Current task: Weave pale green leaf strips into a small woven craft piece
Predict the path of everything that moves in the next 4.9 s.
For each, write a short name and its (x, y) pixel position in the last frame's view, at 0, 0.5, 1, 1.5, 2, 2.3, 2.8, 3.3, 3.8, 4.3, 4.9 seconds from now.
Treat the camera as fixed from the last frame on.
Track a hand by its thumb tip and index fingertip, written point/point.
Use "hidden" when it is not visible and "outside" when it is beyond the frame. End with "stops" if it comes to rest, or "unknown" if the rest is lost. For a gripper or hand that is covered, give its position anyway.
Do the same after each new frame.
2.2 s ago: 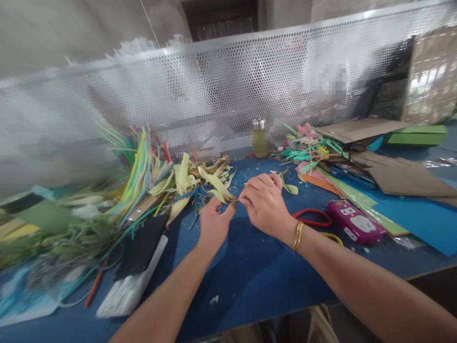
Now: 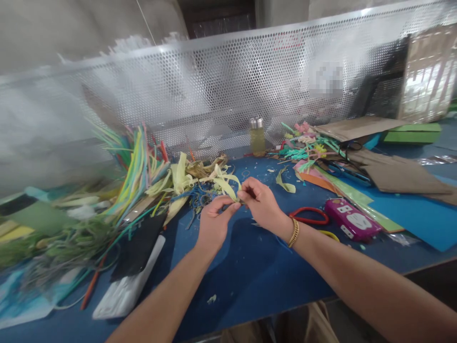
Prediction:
left hand: (240, 205)/(239, 205) (238, 202)/(237, 197) (234, 200)/(237, 199) (238, 206)/(239, 205) (234, 201)/(232, 200) (231, 201)/(231, 199) (235, 202)/(236, 200) (235, 204)/(236, 206) (235, 202)/(238, 207) (230, 198)/(233, 196) (234, 200)/(230, 201)
right hand: (240, 194)/(246, 198) (241, 190)/(248, 189) (245, 192)/(240, 193) (248, 195)/(239, 196) (243, 192)/(244, 196) (243, 193)/(245, 196) (241, 192)/(244, 198) (238, 197)/(242, 202) (240, 195)/(245, 202) (244, 192)/(245, 198) (240, 198)/(239, 201)

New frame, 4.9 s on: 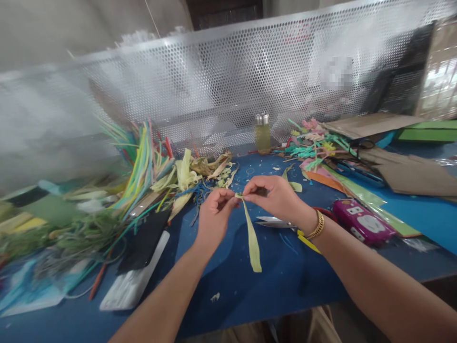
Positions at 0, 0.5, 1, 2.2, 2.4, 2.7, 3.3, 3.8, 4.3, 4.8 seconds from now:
pale green woven leaf strips: (243, 199) (241, 199) (239, 198) (232, 202) (231, 200) (238, 196) (240, 194) (240, 199) stops
right hand: (246, 196)/(244, 199) (248, 199)/(244, 201) (245, 199)/(244, 200) (239, 206)/(240, 215) (237, 205)/(233, 210) (239, 197)/(244, 200) (240, 196)/(246, 197) (242, 196)/(242, 197) (244, 200)/(243, 196) (246, 198)/(245, 198)

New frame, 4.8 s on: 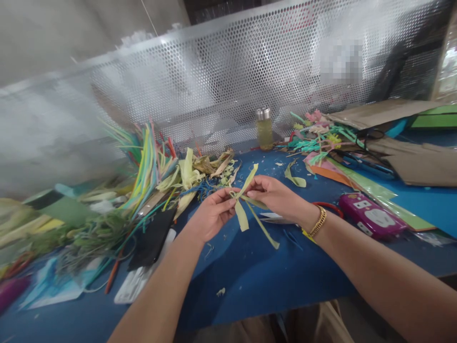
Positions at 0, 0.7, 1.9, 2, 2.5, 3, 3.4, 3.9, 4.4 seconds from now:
right hand: (248, 195)/(247, 195) (245, 202)/(246, 198) (246, 208)/(238, 215) (245, 203)/(238, 209) (248, 198)/(246, 202) (247, 199)/(252, 203) (244, 197)/(252, 197) (243, 197)/(251, 195) (243, 198)/(244, 202)

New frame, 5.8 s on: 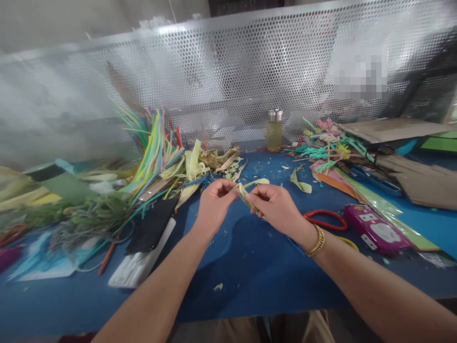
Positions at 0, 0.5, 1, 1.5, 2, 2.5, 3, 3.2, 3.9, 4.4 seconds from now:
pale green woven leaf strips: (243, 191) (247, 193) (249, 194) (247, 195) (250, 192) (257, 202) (262, 222) (263, 220) (238, 192) (246, 194)
left hand: (241, 190)/(238, 189) (245, 195)/(242, 192) (247, 194)/(245, 198) (243, 195)/(243, 196) (247, 195)/(249, 196) (254, 204)/(254, 202) (262, 221)/(261, 223) (267, 227)/(266, 216) (244, 194)/(238, 197) (249, 198)/(244, 200)
right hand: (247, 197)/(251, 207) (254, 200)/(259, 209) (254, 201)/(257, 211) (249, 198)/(248, 203) (256, 188)/(254, 193) (257, 190)/(259, 195) (278, 165)/(279, 171) (277, 165)/(278, 171) (264, 179)/(268, 189) (255, 183)/(258, 190)

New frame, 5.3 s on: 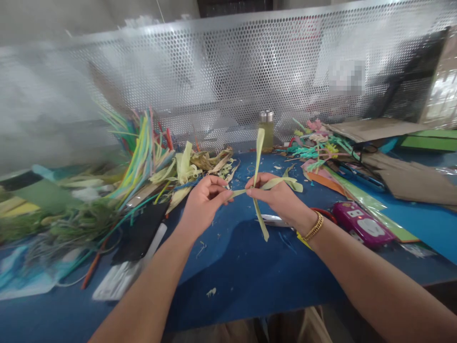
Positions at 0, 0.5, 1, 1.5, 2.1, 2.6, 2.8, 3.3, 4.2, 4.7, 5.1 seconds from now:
pale green woven leaf strips: (253, 191) (251, 189) (241, 195) (235, 192) (230, 193) (231, 190) (235, 193) (238, 201) (242, 205) (246, 208) (245, 213)
left hand: (234, 192)/(227, 187) (230, 190)/(229, 188) (246, 201)/(244, 192) (241, 198)/(237, 186) (235, 196)/(230, 197) (237, 196)/(230, 186) (239, 197)/(236, 191) (244, 202)/(240, 205) (244, 204)/(243, 211) (248, 207)/(248, 209) (249, 213)/(244, 217)
right hand: (246, 191)/(247, 190) (245, 191)/(243, 188) (239, 196)/(242, 196) (244, 197)/(241, 200) (248, 193)/(246, 199) (246, 195)/(246, 200) (243, 195)/(243, 195) (246, 191)/(247, 198) (251, 181)/(251, 187) (240, 192)/(247, 199) (245, 188)/(251, 194)

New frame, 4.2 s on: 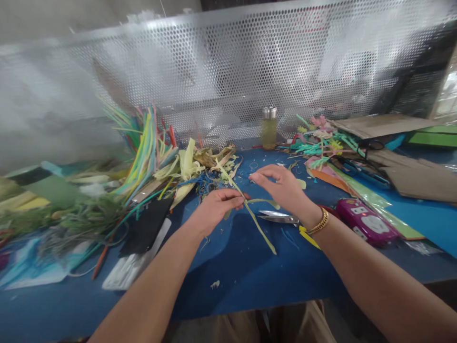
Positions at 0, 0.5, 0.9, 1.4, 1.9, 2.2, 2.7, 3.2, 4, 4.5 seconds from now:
pale green woven leaf strips: (245, 201) (249, 204) (248, 209) (253, 199) (248, 187) (245, 186) (249, 198) (249, 205) (243, 191) (245, 193)
left hand: (246, 200)/(245, 206) (251, 203)/(250, 205) (252, 208)/(247, 213) (244, 191)/(246, 191) (244, 191)/(244, 187) (245, 190)/(245, 190) (247, 194)/(250, 200) (250, 207)/(247, 208) (245, 192)/(242, 194) (246, 197)/(245, 192)
right hand: (253, 177)/(254, 183) (243, 187)/(250, 195) (248, 184)/(253, 190) (254, 174)/(260, 182) (262, 165)/(266, 174) (253, 176)/(256, 181) (245, 186)/(251, 195) (243, 193)/(248, 202) (249, 189)/(248, 192) (247, 193)/(248, 191)

